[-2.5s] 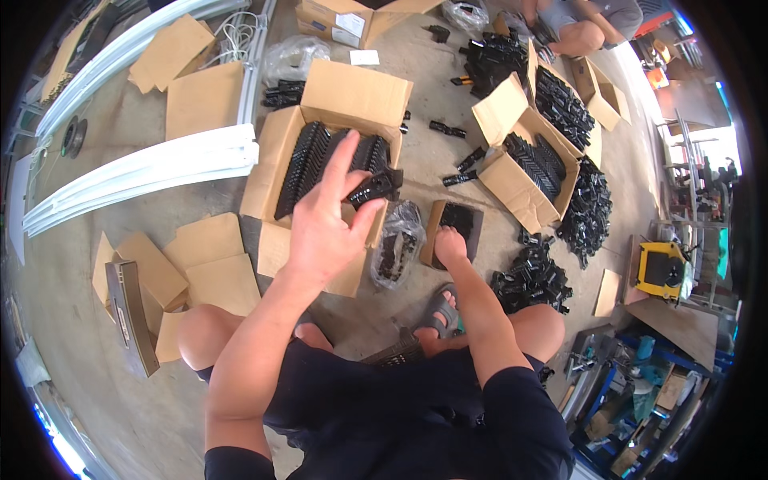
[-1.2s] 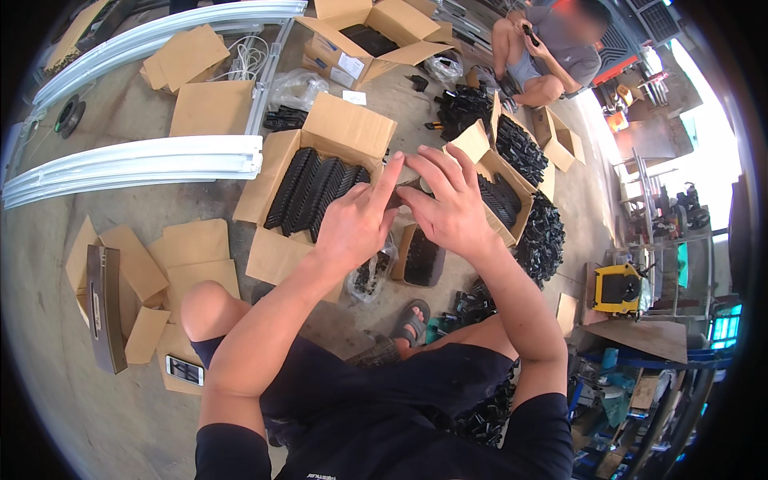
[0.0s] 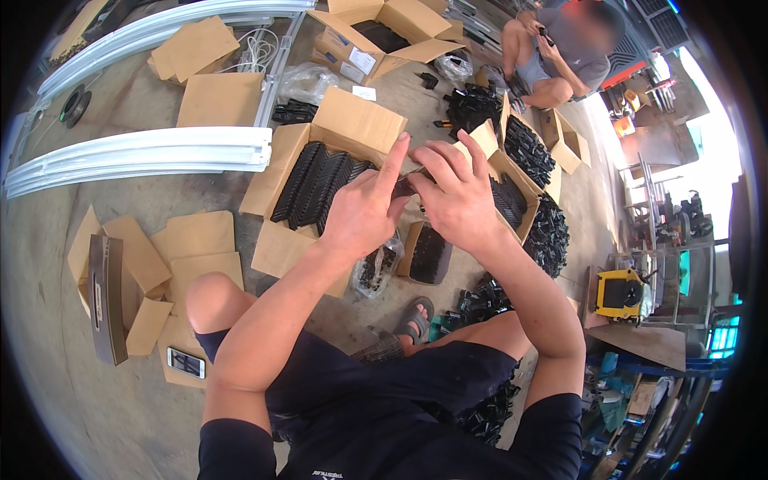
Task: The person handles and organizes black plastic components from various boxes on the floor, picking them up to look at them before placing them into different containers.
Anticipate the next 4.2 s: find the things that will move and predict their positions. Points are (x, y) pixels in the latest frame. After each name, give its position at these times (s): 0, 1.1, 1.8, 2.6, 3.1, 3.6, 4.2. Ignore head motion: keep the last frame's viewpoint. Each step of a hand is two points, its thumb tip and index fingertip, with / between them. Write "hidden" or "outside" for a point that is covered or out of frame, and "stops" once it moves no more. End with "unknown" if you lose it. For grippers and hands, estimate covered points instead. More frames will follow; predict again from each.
black T-shaped pipe joint: (404, 186) (387, 158) (365, 156) (367, 154) (386, 164) (393, 167) (394, 166)
left hand: (402, 203)/(401, 136) (383, 170)/(378, 154) (356, 166)/(350, 153) (355, 159)/(355, 151) (374, 170)/(371, 159) (381, 174)/(378, 159) (387, 177)/(381, 163)
right hand: (425, 197)/(425, 182) (430, 227)/(433, 226) (355, 285)/(353, 278) (389, 227)/(381, 223) (407, 184)/(404, 176) (405, 174)/(403, 170) (407, 173)/(401, 174)

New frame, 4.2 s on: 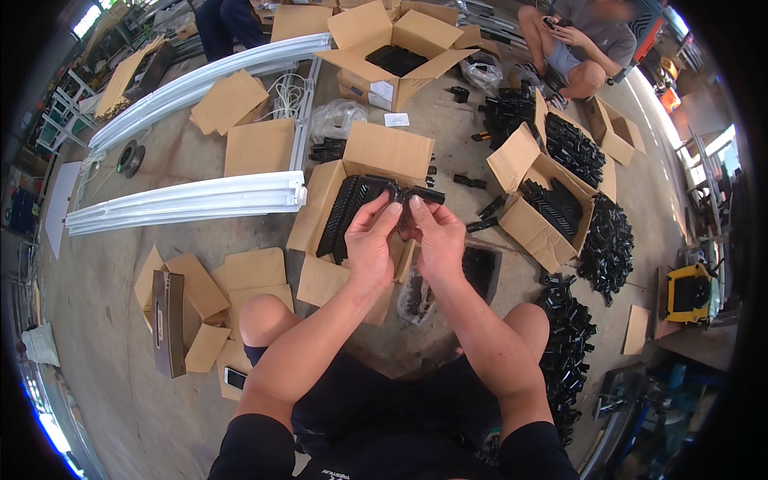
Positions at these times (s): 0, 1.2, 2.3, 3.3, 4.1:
black T-shaped pipe joint: (402, 196) (407, 196) (390, 179) (329, 196) (386, 223)
black clamp half piece: (482, 224) (482, 224) hidden (476, 226) (439, 179)
left hand: (395, 208)/(390, 194) (401, 206)/(396, 194) (382, 193)/(378, 177) (305, 182)/(325, 176) (373, 207)/(387, 205)
right hand: (415, 200)/(411, 202) (420, 204)/(417, 205) (448, 200)/(442, 208) (485, 215)/(488, 215) (462, 190)/(462, 184)

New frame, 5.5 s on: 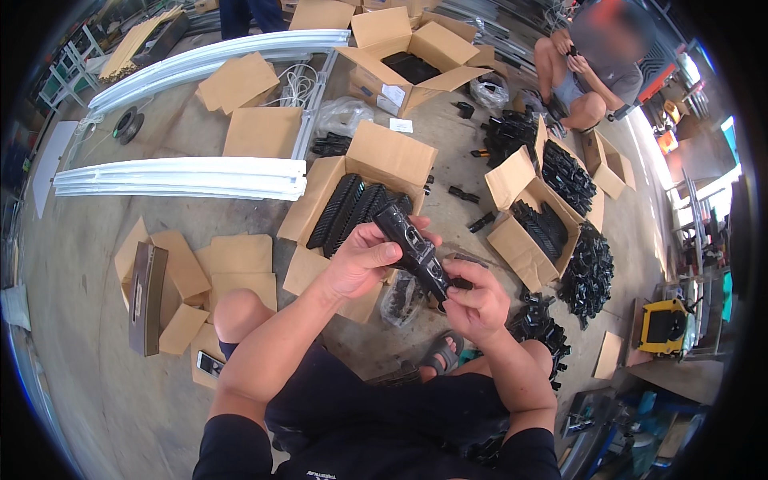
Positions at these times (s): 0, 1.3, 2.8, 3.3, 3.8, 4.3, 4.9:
black T-shaped pipe joint: (412, 248) (433, 246) (418, 255) (414, 240) (413, 222) stops
black clamp half piece: (456, 283) (447, 242) (417, 236) (418, 229) (414, 217) stops
left hand: (397, 248)/(422, 221) (434, 264)/(439, 234) (422, 245)/(430, 240) (418, 246)/(420, 238) (408, 237)/(404, 216) (411, 239)/(408, 219) (410, 238)/(402, 227)
right hand: (442, 290)/(455, 290) (439, 260)/(451, 223) (459, 232)/(455, 236) (449, 279)/(450, 280) (466, 252)/(467, 249) (429, 232)/(427, 222) (421, 235)/(419, 223)

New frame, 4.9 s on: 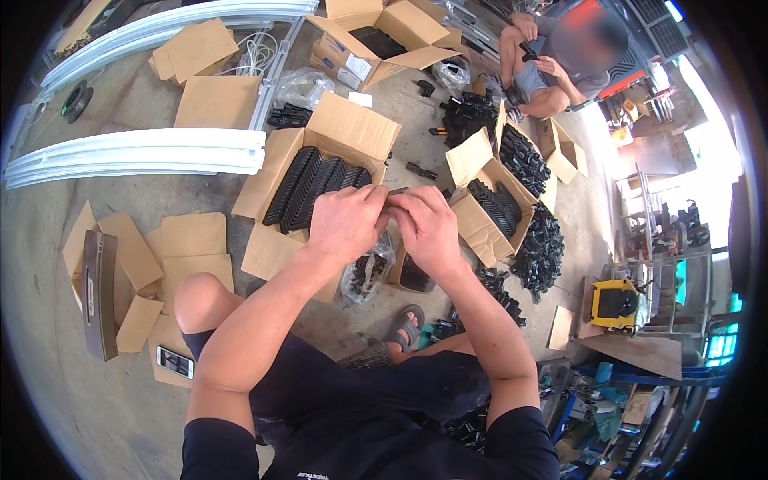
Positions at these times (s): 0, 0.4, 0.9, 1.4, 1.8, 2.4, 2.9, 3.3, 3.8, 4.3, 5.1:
black T-shaped pipe joint: (391, 198) (391, 196) (396, 201) (402, 198) (404, 196) (366, 182) (349, 175) (345, 169) (382, 182) (392, 187) (388, 176)
black clamp half piece: (395, 192) (394, 189) (396, 195) (407, 192) (407, 189) (357, 176) (341, 171) (338, 162) (383, 165) (394, 169) (390, 165)
left hand: (385, 214)/(378, 202) (385, 211)/(377, 203) (394, 218)/(384, 195) (401, 212)/(399, 189) (397, 210)/(393, 196) (357, 160)/(361, 157) (338, 157)/(343, 154) (333, 149)/(331, 154) (379, 169)/(375, 162) (389, 177)/(383, 168) (388, 174)/(383, 167)
right hand: (398, 211)/(397, 199) (398, 208)/(396, 198) (410, 213)/(412, 180) (415, 203)/(414, 180) (413, 198)/(409, 180) (377, 250)/(378, 252) (351, 272)/(351, 266) (360, 263)/(361, 262) (425, 181)/(422, 174) (413, 180)/(407, 180) (404, 180)/(399, 180)

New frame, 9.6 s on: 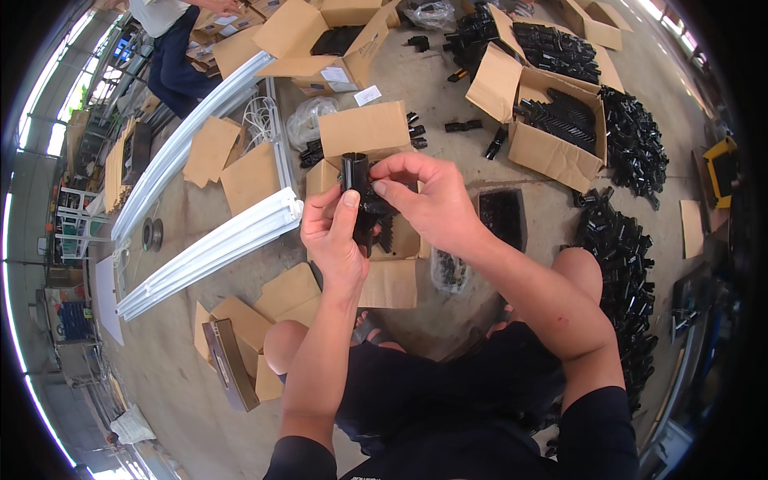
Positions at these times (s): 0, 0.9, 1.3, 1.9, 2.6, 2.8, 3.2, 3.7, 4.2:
black clamp half piece: (349, 182) (354, 182) (355, 183) (358, 184) stops
left hand: (346, 195)/(342, 190) (353, 195)/(343, 189) (352, 197)/(344, 190) (355, 196)/(348, 191) (356, 196)/(350, 192) (360, 196)/(354, 192) (362, 195)/(357, 190) (358, 198)/(354, 192) (359, 200)/(353, 195)
right hand: (382, 185)/(377, 179) (383, 191)/(383, 187) (383, 191)/(385, 189) (385, 192)/(387, 192) (384, 185)/(381, 190) (386, 184)/(383, 192) (389, 191)/(387, 190) (390, 195)/(391, 195) (388, 194)/(389, 197)

